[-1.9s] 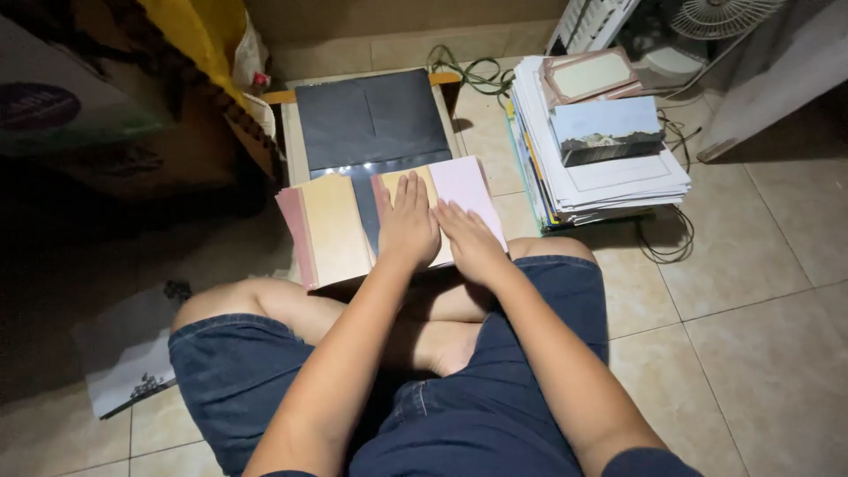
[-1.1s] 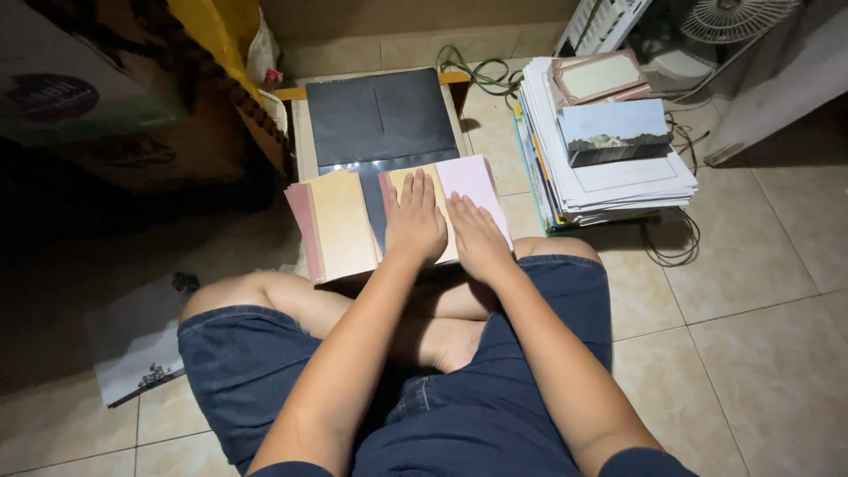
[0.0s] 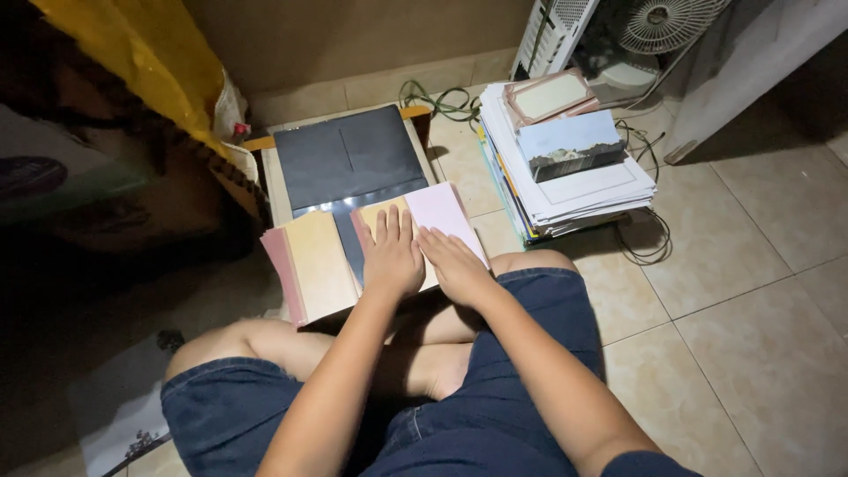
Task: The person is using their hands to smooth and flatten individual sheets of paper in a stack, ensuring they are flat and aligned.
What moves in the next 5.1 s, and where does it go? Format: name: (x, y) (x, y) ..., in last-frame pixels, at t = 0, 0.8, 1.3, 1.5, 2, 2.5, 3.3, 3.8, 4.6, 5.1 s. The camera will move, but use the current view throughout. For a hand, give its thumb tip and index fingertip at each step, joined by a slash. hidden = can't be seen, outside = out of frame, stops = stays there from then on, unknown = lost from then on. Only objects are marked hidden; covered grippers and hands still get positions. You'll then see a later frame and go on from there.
cream and pink paper sheet: (395, 248) (397, 248) (398, 248) (398, 248) (397, 247) (328, 256) (320, 265) stops
left hand: (414, 244)/(405, 215) (415, 247)/(403, 216) (418, 245)/(406, 213) (417, 249)/(404, 216) (424, 263)/(419, 232) (350, 301)/(357, 257) (423, 258)/(419, 227) (435, 246)/(431, 217) (430, 226)/(423, 210) (401, 224)/(378, 193)
right hand: (436, 259)/(416, 235) (429, 238)/(409, 213) (441, 260)/(426, 236) (420, 225)/(408, 204) (445, 252)/(431, 231) (447, 255)/(433, 235) (457, 246)/(451, 225) (469, 246)/(476, 228) (446, 272)/(429, 236) (434, 260)/(430, 227)

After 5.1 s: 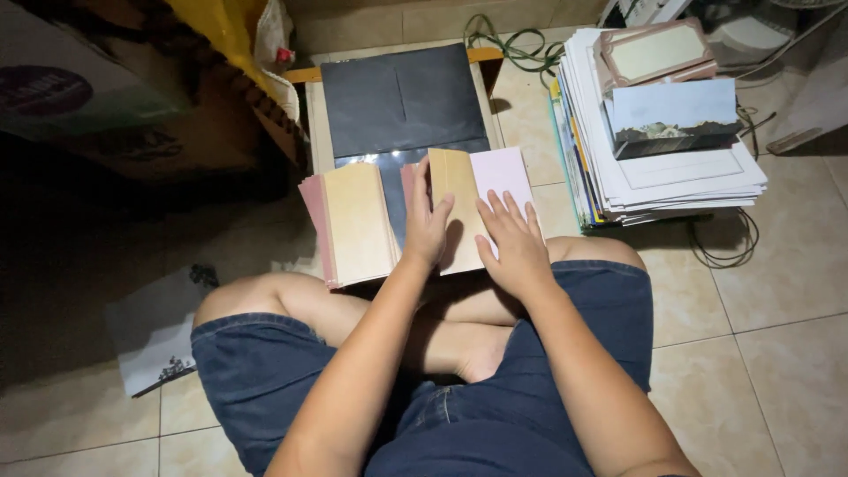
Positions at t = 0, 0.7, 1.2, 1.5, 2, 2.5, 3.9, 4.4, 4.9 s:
left hand: (449, 195)/(427, 156) (467, 214)/(468, 182) (464, 209)/(456, 177) (460, 208)/(452, 177) (460, 209)/(453, 177) (461, 210)/(454, 177) stops
right hand: (479, 239)/(480, 202) (489, 245)/(470, 214) (488, 230)/(472, 200) (480, 221)/(472, 191) (477, 202)/(465, 175) (487, 251)/(475, 221) (479, 219)/(461, 190) (490, 253)/(473, 222) (474, 209)/(466, 179)

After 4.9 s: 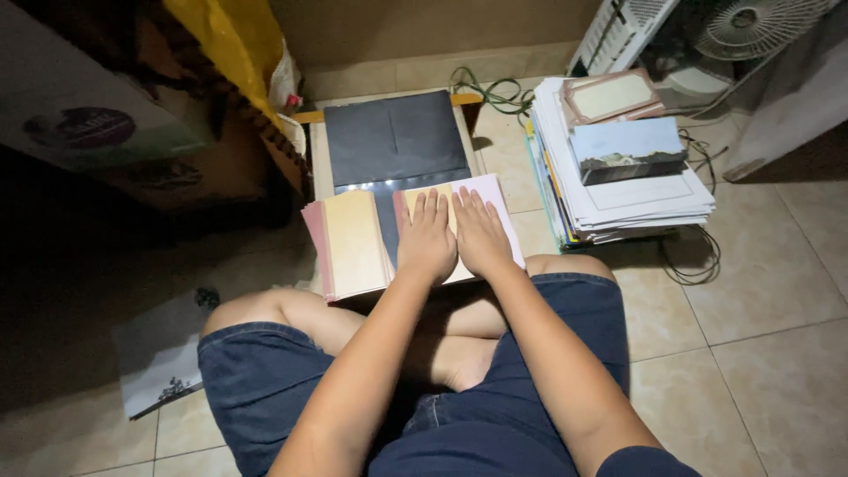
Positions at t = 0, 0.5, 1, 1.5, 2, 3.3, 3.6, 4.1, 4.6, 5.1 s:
cream and pink paper sheet: (433, 236) (432, 235) (432, 235) (434, 229) (433, 236) (429, 235) (432, 235) (432, 235) (432, 234) (425, 254)
left hand: (447, 229)/(443, 199) (448, 229)/(443, 200) (444, 228)/(440, 198) (448, 219)/(443, 190) (457, 228)/(454, 202) (449, 239)/(445, 209) (453, 242)/(445, 211) (453, 240)/(445, 210) (452, 240)/(443, 209) (444, 303)/(460, 258)
right hand: (464, 223)/(455, 197) (468, 239)/(458, 213) (471, 251)/(457, 225) (463, 215)/(454, 190) (471, 247)/(465, 220) (462, 223)/(450, 198) (468, 231)/(449, 207) (478, 252)/(459, 225) (462, 212)/(450, 190) (484, 238)/(472, 219)

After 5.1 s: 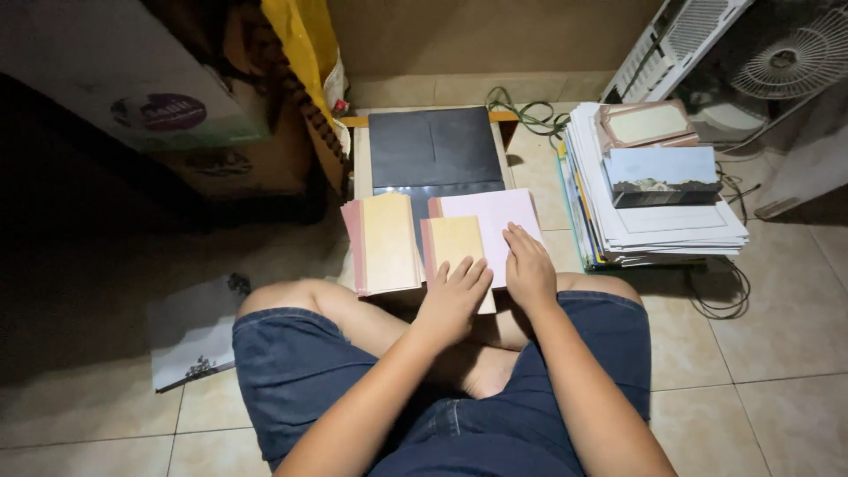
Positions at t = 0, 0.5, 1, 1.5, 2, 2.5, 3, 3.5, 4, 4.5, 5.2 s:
cream and pink paper sheet: (456, 261) (387, 242) stops
cream and pink paper sheet: (493, 236) (493, 236) (491, 237) (496, 233) (495, 226) (475, 237) (467, 239) (466, 239) (464, 240) (462, 233) (467, 242)
left hand: (469, 312)/(489, 269) (416, 293)/(415, 258) (487, 250)/(467, 222) (502, 265)/(502, 236) (491, 229)/(486, 217) (477, 233)/(451, 194) (483, 228)/(484, 200) (482, 232)/(479, 202) stops
right hand: (514, 251)/(504, 232) (511, 253)/(505, 232) (539, 242)/(556, 232) (535, 246)/(553, 229) (496, 270)/(506, 237) (498, 267)/(496, 238) (506, 264)/(492, 237) (501, 246)/(486, 218) (493, 234)/(484, 208) (499, 232)/(488, 206) (508, 272)/(491, 243)

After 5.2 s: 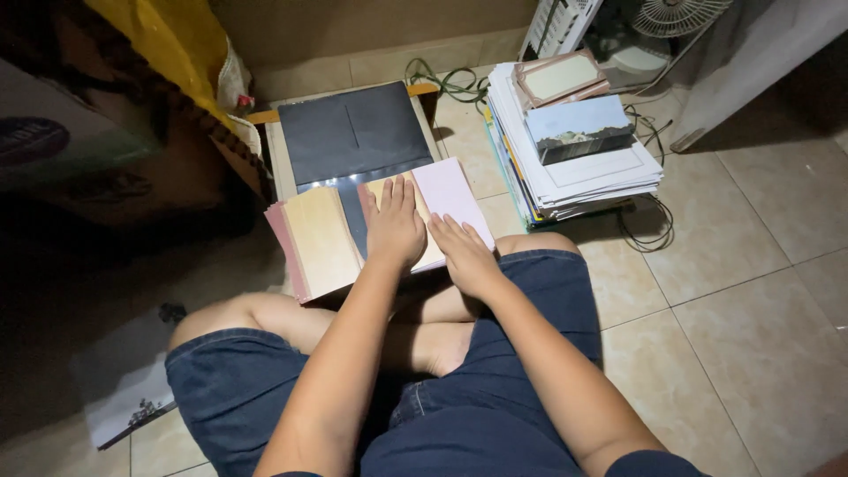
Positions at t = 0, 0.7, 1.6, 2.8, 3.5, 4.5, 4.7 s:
right hand: (449, 248)/(428, 222) (445, 238)/(433, 214) (447, 236)/(430, 210) (433, 217)/(417, 191) (428, 213)/(415, 187) (444, 239)/(433, 215) (440, 233)/(429, 208)

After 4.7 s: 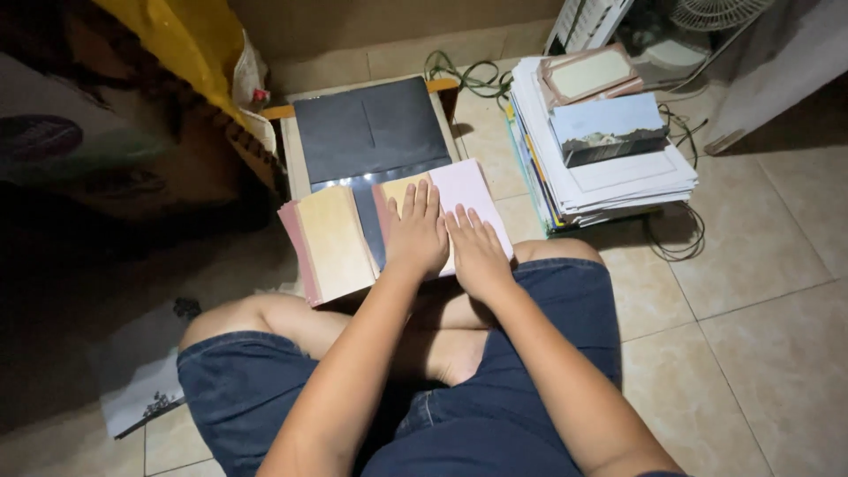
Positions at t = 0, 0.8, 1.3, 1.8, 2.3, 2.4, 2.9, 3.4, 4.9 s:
cream and pink paper sheet: (415, 228) (416, 226) (417, 227) (416, 227) (416, 227) (416, 227) (415, 228) (416, 234) (344, 248)
right hand: (460, 242)/(449, 215) (463, 244)/(447, 217) (461, 236)/(434, 211) (449, 210)/(432, 182) (455, 227)/(441, 200) (445, 211)/(434, 185) (461, 237)/(446, 212) (456, 213)/(442, 193) (471, 230)/(465, 213)

